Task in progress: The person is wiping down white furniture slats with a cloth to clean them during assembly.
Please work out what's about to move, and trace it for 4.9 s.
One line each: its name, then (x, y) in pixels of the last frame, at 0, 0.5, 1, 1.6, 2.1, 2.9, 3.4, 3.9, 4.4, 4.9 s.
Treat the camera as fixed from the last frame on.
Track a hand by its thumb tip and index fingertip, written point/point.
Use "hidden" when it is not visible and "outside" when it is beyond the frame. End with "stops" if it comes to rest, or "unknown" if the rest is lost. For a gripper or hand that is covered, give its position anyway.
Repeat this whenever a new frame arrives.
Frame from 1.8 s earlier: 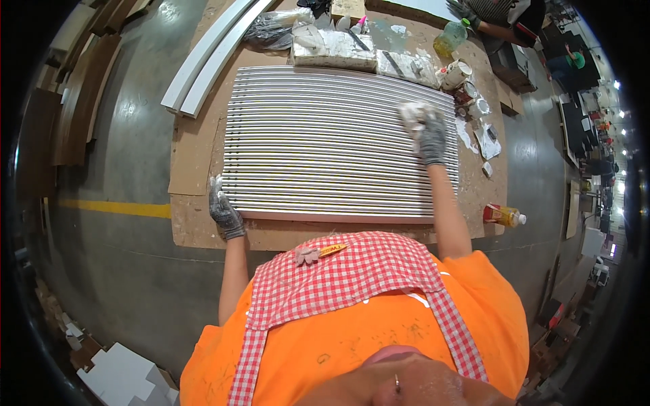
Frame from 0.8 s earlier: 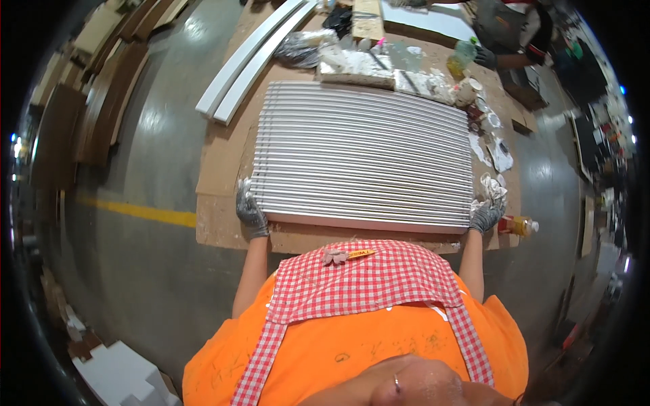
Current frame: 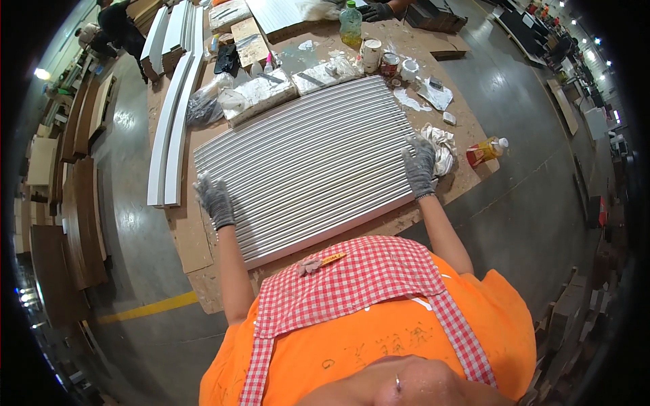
small white cloth pad: hidden (340, 72) (336, 87) (307, 167) (301, 174) (304, 172) (304, 173) (304, 172) (303, 172) (305, 167)
thin metal putty blade: hidden hidden hidden hidden hidden hidden (421, 73) (431, 82) (429, 80) (336, 116)
left hand: (222, 179)/(207, 173) (244, 175)/(222, 167) (240, 175)/(223, 167) (311, 172)/(305, 156) (309, 182)/(298, 168) (312, 180)/(302, 163) (312, 181)/(303, 163) (313, 181)/(302, 162) (311, 178)/(302, 161) (317, 173)/(303, 157)
right hand: (405, 152)/(410, 141) (333, 76)/(339, 66) (336, 76)/(332, 76) (340, 144)/(335, 140) (419, 74)/(417, 72) (425, 67)/(424, 65) (437, 76)/(435, 71) (443, 83)/(441, 85) (449, 86)/(448, 84) (386, 128)/(380, 131)

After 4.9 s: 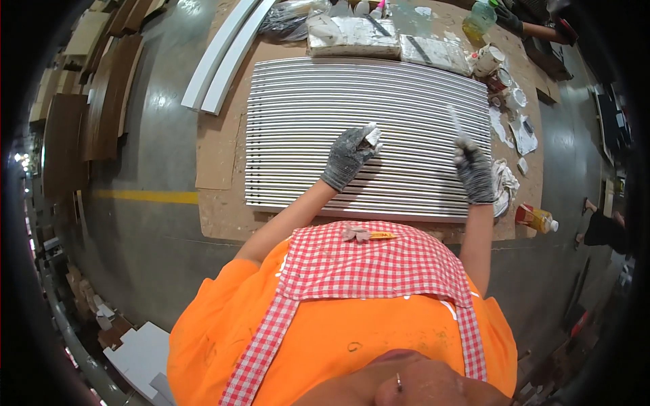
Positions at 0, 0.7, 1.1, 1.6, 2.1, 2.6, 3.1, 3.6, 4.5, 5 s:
small white cloth pad: (373, 136) (373, 140) (372, 139) (371, 141) (372, 140) (382, 137) (390, 137) (533, 129) (525, 138) (527, 144)
thin metal putty blade: (456, 124) (387, 141) (382, 151) (398, 145) (520, 129) (528, 140) stops
left hand: (381, 148)/(376, 126) (379, 151)/(374, 131) (379, 153)/(373, 132) (374, 151)/(373, 131) (374, 152)/(373, 132) (373, 149)/(370, 129) (390, 149)/(387, 125) (341, 147)/(334, 124) (222, 190)/(218, 183) (183, 164)/(174, 169)
right hand: (470, 141)/(461, 139) (413, 149)/(406, 148) (408, 156)/(402, 155) (410, 154)/(404, 153) (530, 108)/(530, 109) (485, 99)/(489, 100) (407, 147)/(393, 140) (530, 130)/(532, 128) (525, 137)/(526, 138) (525, 140)/(527, 143)

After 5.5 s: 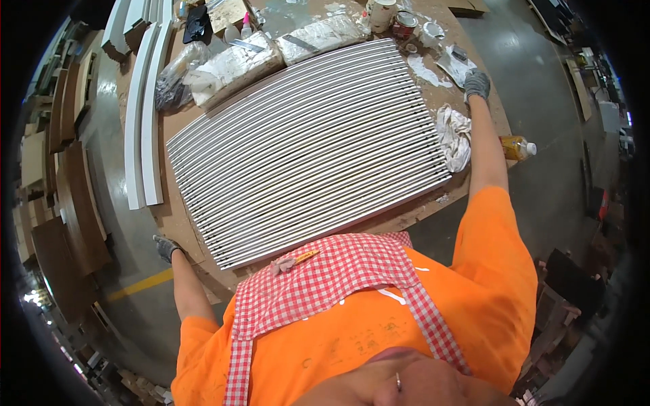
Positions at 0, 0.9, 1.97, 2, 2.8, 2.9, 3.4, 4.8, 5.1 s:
small white cloth pad: (471, 73) (415, 53) (173, 129) (172, 131) (228, 102) (238, 95) (338, 54) (403, 46) (396, 47)
left hand: (153, 238)/(165, 244) (154, 224)/(166, 232) (154, 223)/(167, 225) (154, 222)/(167, 225) (152, 223)/(166, 229) stops
right hand: (465, 67)/(469, 73) (418, 53)/(414, 51) (173, 137)/(171, 135) (172, 136)/(171, 134) (228, 103)/(232, 99) (237, 98)/(240, 94) (333, 53)/(341, 51) (400, 44)/(407, 44) (390, 46)/(399, 46)

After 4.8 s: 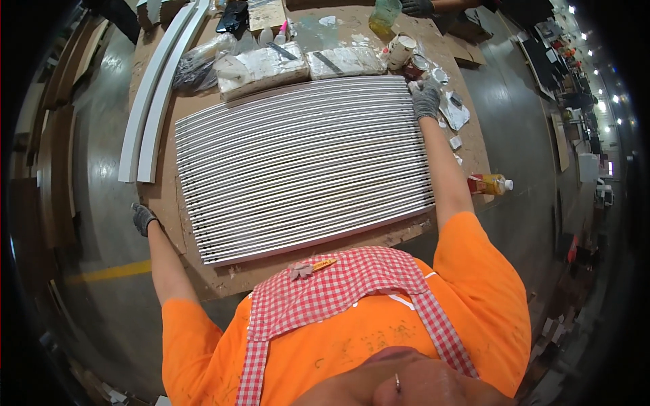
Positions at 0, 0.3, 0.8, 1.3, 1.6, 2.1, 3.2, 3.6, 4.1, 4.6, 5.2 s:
small white cloth pad: (414, 87) (409, 87) (399, 85) (400, 83) (395, 82) (390, 79) (398, 84) (396, 82) (398, 87) hidden hidden
left hand: (134, 201)/(143, 214) (135, 201)/(144, 213) (134, 200)/(143, 212) (125, 203)/(131, 200) (129, 231)/(134, 235) (140, 233)/(148, 241) unknown
right hand: (413, 84)/(418, 86) (405, 85)/(411, 86) (396, 87)/(403, 84) (395, 87)/(401, 82) (386, 88)/(393, 81) (391, 86)/(396, 79) (389, 88)/(396, 81) (389, 87)/(394, 80) (395, 89)/(401, 84) (401, 79)/(406, 75) (399, 80)/(402, 77)

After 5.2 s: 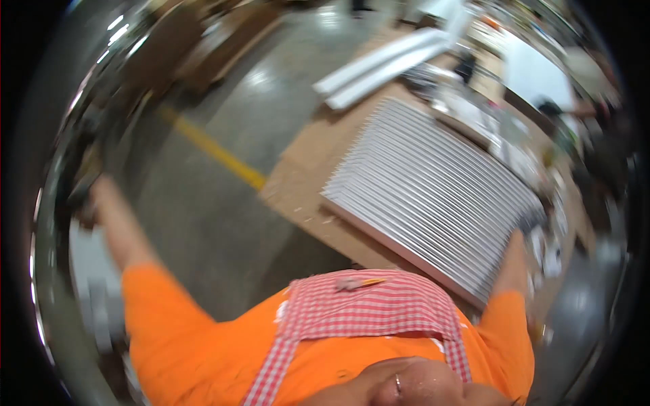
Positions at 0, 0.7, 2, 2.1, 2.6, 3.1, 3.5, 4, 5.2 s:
small white cloth pad: hidden (535, 212) (432, 127) (413, 118) (391, 99) (389, 107) (431, 127) (528, 207) (515, 201)
left hand: (106, 138)/(110, 140) (303, 118)/(301, 127) (309, 116)/(303, 126) (308, 116)/(304, 127) (311, 115)/(306, 125) (312, 114)/(307, 125) (309, 114)/(306, 126) stops
right hand: (534, 204)/(537, 203) (533, 212)/(537, 211) (428, 129)/(430, 121) (411, 118)/(413, 114) (387, 102)/(388, 95) (387, 107)/(389, 102) (427, 129)/(429, 128) (526, 203)/(530, 206) (512, 199)/(519, 199)

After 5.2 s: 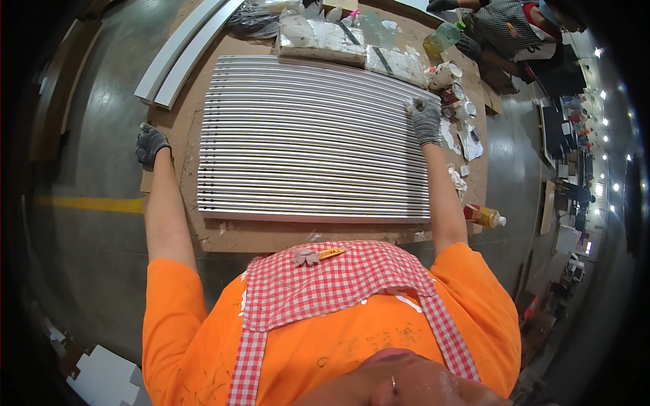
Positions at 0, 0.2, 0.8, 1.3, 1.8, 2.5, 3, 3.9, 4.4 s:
small white cloth pad: (411, 107) (373, 96) (226, 66) (218, 72) (221, 70) (409, 111) (444, 123) (428, 122) (355, 101)
right hand: (406, 106)/(414, 103) (370, 98)/(376, 90) (231, 73)/(227, 69) (222, 76)/(216, 73) (221, 77)/(222, 73) (406, 111)/(411, 109) (442, 121)/(450, 119) (427, 122)/(434, 117) (355, 105)/(358, 96)

